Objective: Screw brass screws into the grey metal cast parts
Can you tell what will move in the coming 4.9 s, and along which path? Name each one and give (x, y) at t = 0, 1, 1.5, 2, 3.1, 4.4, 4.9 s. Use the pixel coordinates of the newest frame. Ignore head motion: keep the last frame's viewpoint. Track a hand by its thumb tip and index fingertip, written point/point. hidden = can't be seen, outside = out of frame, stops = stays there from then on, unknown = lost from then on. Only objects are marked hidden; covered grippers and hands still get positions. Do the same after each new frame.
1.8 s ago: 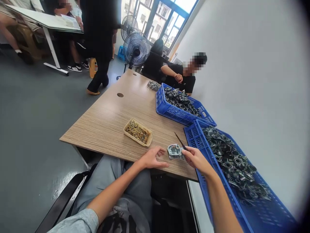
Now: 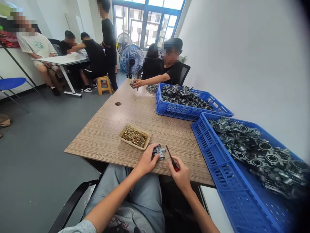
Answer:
red-handled screwdriver: (172, 161) (181, 157) stops
left hand: (159, 155)/(160, 145) (156, 156)/(161, 150) (128, 135)/(129, 135) (129, 135)/(129, 135) (165, 145)/(165, 147) (165, 146)/(168, 148) (165, 146)/(168, 148)
right hand: (169, 162)/(169, 158) (178, 159)/(175, 159) stops

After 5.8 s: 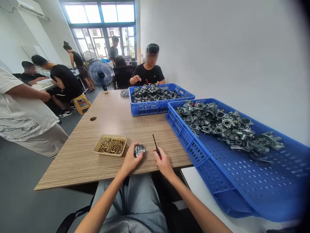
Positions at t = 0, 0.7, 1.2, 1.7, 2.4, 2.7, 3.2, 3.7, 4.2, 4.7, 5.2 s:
red-handled screwdriver: (157, 149) (157, 148) (156, 150) (155, 150) (161, 147) (158, 151) (157, 153) (157, 155) (157, 155) stops
right hand: (155, 152)/(153, 151) (154, 152)/(153, 152) (153, 153)/(153, 151) (153, 155)/(154, 149) (162, 150)/(160, 147) (162, 154)/(158, 151) (162, 156)/(157, 153) (162, 158)/(160, 157) (162, 158)/(162, 155) (161, 157)/(160, 151) (160, 157)/(160, 153)

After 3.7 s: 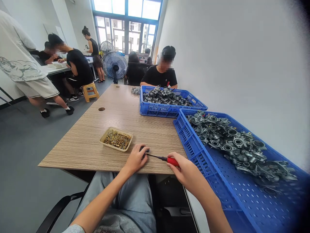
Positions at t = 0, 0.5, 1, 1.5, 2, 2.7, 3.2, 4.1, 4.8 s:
left hand: (146, 155)/(150, 149) (145, 154)/(149, 148) (144, 154)/(149, 148) (144, 153)/(149, 148) (144, 153)/(149, 148) (144, 154)/(148, 147) (144, 153)/(148, 147) (143, 152)/(145, 144) (142, 152)/(143, 143)
right hand: (170, 163)/(167, 160) (170, 162)/(170, 159) (169, 161)/(169, 155) (168, 161)/(169, 157) (168, 158)/(171, 160) (168, 158)/(170, 160) stops

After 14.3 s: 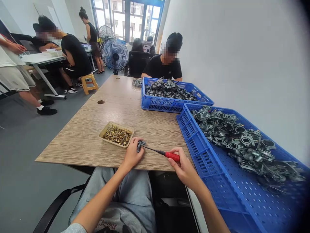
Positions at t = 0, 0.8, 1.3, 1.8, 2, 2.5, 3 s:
red-handled screwdriver: (163, 153) (162, 153) (163, 153) (164, 152) (168, 153) (162, 157) (158, 158)
right hand: (169, 157)/(170, 154) (169, 157)/(170, 157) (169, 155)/(172, 158) (170, 154)/(171, 155) (175, 154)/(174, 154) (167, 161)/(163, 156) (161, 162)/(159, 153)

